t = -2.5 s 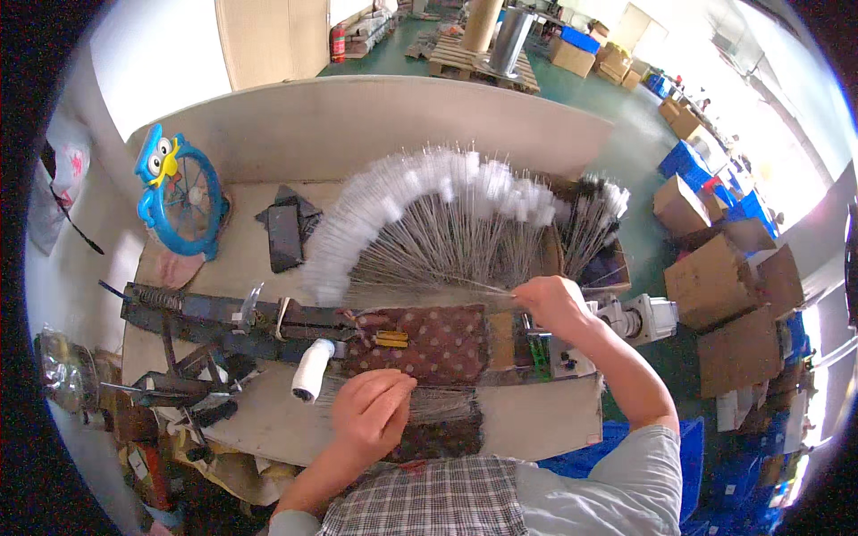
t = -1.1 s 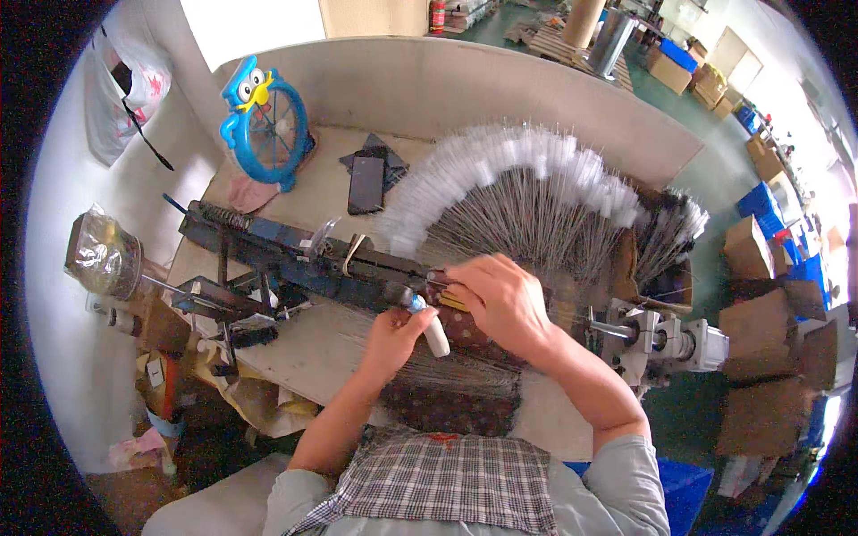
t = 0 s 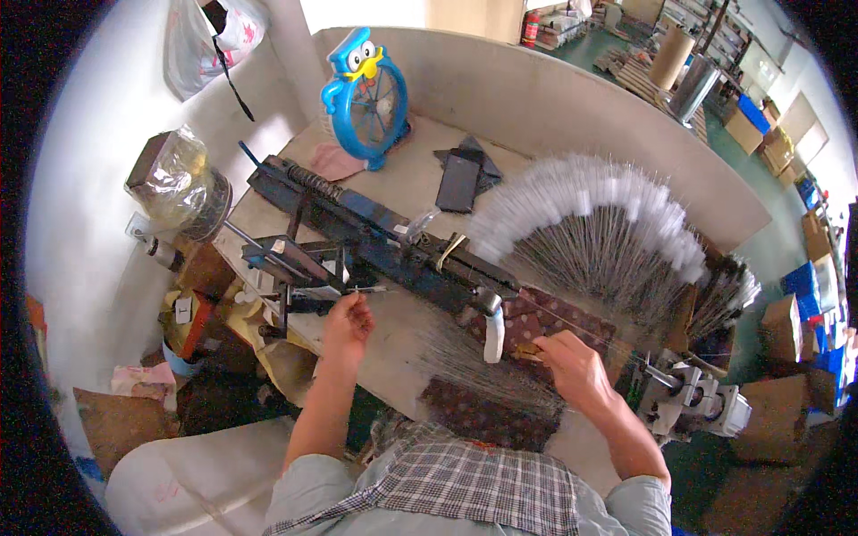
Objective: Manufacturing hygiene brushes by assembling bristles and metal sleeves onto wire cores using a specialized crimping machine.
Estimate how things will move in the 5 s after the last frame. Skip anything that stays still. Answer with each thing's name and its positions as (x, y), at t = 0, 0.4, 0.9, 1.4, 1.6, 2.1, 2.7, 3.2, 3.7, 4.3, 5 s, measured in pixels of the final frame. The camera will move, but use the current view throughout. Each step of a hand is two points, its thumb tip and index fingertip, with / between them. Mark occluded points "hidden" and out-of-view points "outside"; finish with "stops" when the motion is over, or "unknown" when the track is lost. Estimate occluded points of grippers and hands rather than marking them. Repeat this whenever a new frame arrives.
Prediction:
small yellow brass tool: (527, 352) (568, 321) (556, 333) (533, 312) hidden hidden hidden hidden hidden hidden hidden
white bristle tuft: (375, 289) (556, 316) (555, 303) (539, 302) (543, 299) (547, 301) (547, 302) (547, 304) (545, 305) (546, 303) (563, 317)
left hand: (353, 296)/(360, 298) (531, 325)/(538, 329) (519, 311)/(525, 312) (515, 306)/(526, 319) (504, 296)/(526, 305) (516, 308)/(520, 307) (515, 310)/(520, 307) (525, 313)/(525, 310) (516, 308)/(520, 308) (526, 308)/(522, 313) (482, 298)/(524, 304)
right hand: (547, 358)/(539, 341) (583, 331)/(584, 318) (579, 337)/(580, 324) (542, 305)/(542, 301) (539, 310)/(542, 301) (534, 320)/(535, 302) (537, 323)/(542, 298) (546, 326)/(551, 309) (536, 322)/(537, 304) (542, 322)/(545, 304) (560, 345)/(564, 332)

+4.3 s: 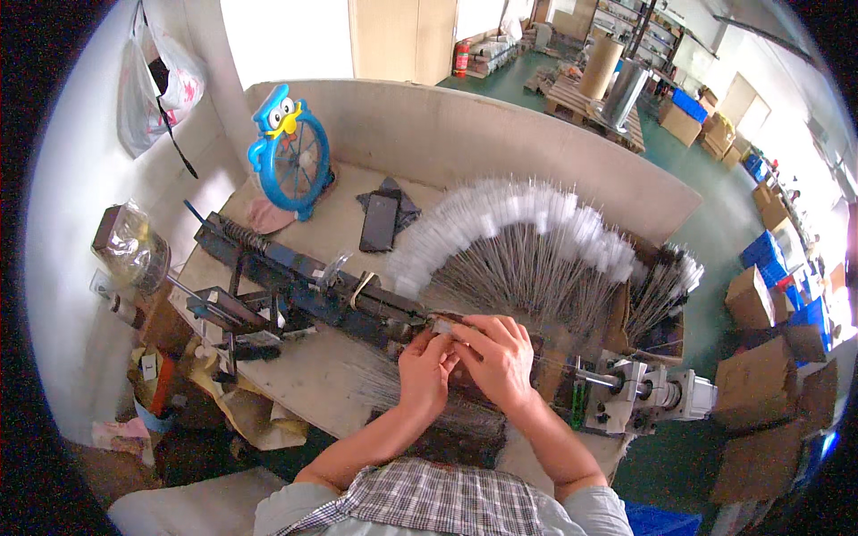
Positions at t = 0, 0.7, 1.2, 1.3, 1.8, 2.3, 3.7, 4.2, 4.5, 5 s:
white lever handle: (427, 358) (427, 358) (427, 358) (427, 358) (427, 358) (391, 335) (401, 358) (425, 365) (426, 363) (413, 362)
thin wire core: hidden hidden hidden hidden hidden hidden (538, 361) (526, 356) (519, 353) (509, 349)
white bristle tuft: (442, 326) (460, 336) (474, 334) (474, 334) (474, 334) (474, 334) hidden hidden hidden hidden
left hand: (446, 334)/(442, 339) (400, 328)/(445, 329) (311, 361)/(320, 361) (254, 358)/(268, 361) (236, 365)/(248, 362) (372, 317)/(402, 337) (419, 370)/(432, 390) (425, 359)/(409, 370) (422, 349)/(425, 354) (410, 361)/(395, 354)
right hand: (461, 345)/(460, 327) (484, 364)/(485, 351) (522, 419)/(521, 407) (518, 419)/(517, 411) (547, 425)/(536, 407) (527, 429)/(519, 412) (437, 336)/(440, 332) (433, 329)/(439, 327) (452, 339)/(454, 330) (448, 363)/(440, 352)

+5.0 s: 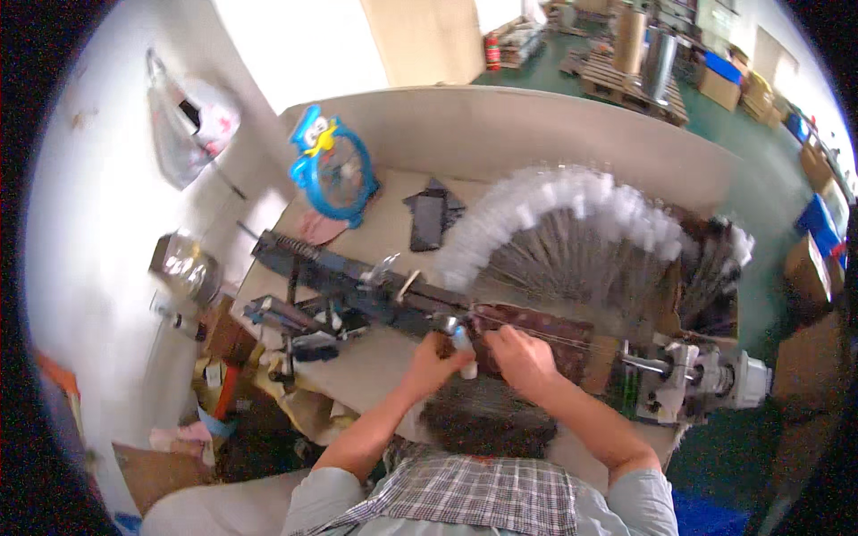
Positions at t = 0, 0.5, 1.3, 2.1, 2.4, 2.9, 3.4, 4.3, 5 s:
small yellow brass tool: (498, 338) (503, 346) (539, 330) (494, 311) (501, 324) hidden hidden hidden hidden
white bristle tuft: hidden hidden (525, 337) (497, 317) (491, 317) (491, 316) (492, 315) stops
left hand: (464, 352)/(450, 347) (347, 335)/(356, 338) (525, 335)/(533, 335) (490, 323)/(498, 327) (479, 315)/(500, 326) (481, 324)/(489, 322) (490, 325)/(492, 323) stops
right hand: (499, 353)/(492, 342) (526, 354)/(510, 340) (553, 336)/(554, 324) (510, 315)/(514, 307) (508, 318)/(509, 312) (502, 332)/(501, 311) stops

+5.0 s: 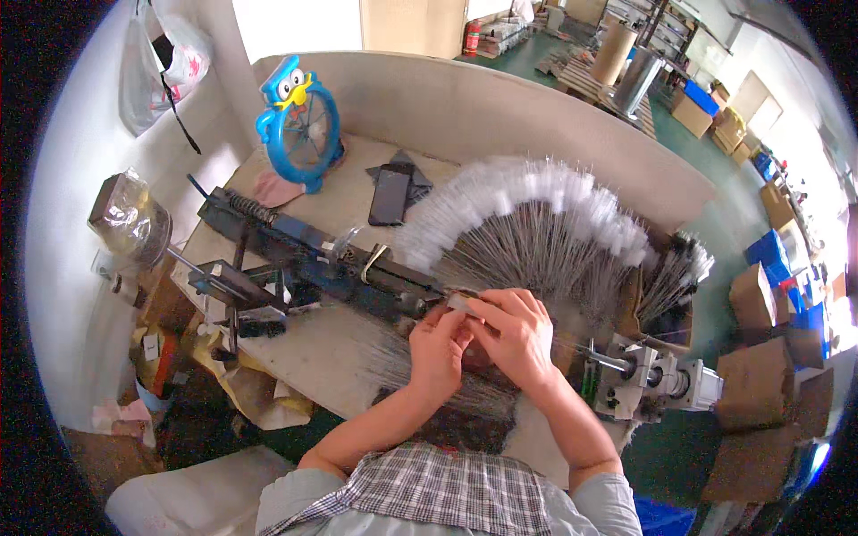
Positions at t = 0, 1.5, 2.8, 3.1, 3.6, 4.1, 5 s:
white lever handle: (415, 335) (415, 335) (415, 335) (415, 335) (415, 335) (438, 342) (436, 330)
thin wire core: (483, 313) (483, 313) (567, 358) (501, 299) hidden hidden hidden
thin wire core: hidden hidden (575, 291) (540, 274) (453, 311) (463, 313) (477, 316)
left hand: (455, 310)/(460, 309) (201, 332)/(212, 330) (551, 378)/(555, 354) (559, 321)/(560, 316) (461, 368)/(464, 376) (440, 334)/(421, 350) (335, 316)/(340, 322)
right hand: (476, 324)/(474, 302) (552, 406)/(549, 400) (627, 351)/(628, 339) (593, 337)/(591, 328) (464, 322)/(468, 315) (447, 305)/(451, 301) (466, 342)/(462, 334)

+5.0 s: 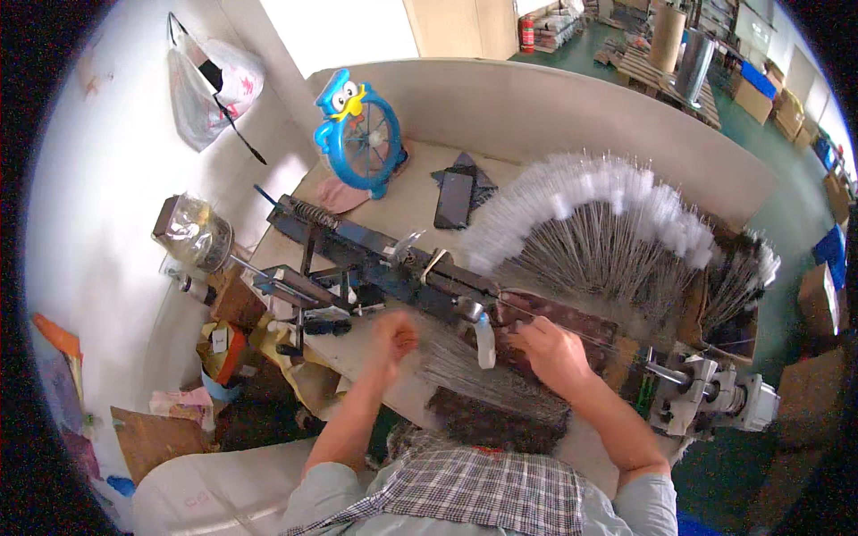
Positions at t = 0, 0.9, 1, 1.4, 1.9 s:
small yellow brass tool: hidden (551, 319) (553, 322) (552, 339) (527, 310)
white bristle tuft: hidden (430, 325) (501, 328) (530, 312) (514, 306)
left hand: (398, 316)/(404, 322) (431, 337)/(432, 340) (495, 338)/(502, 340) (528, 321)/(534, 321) (510, 311)/(522, 324)
right hand: (524, 344)/(521, 336) (570, 325)/(567, 308) (568, 328)/(570, 314) (575, 345)/(572, 331) (533, 313)/(533, 308)

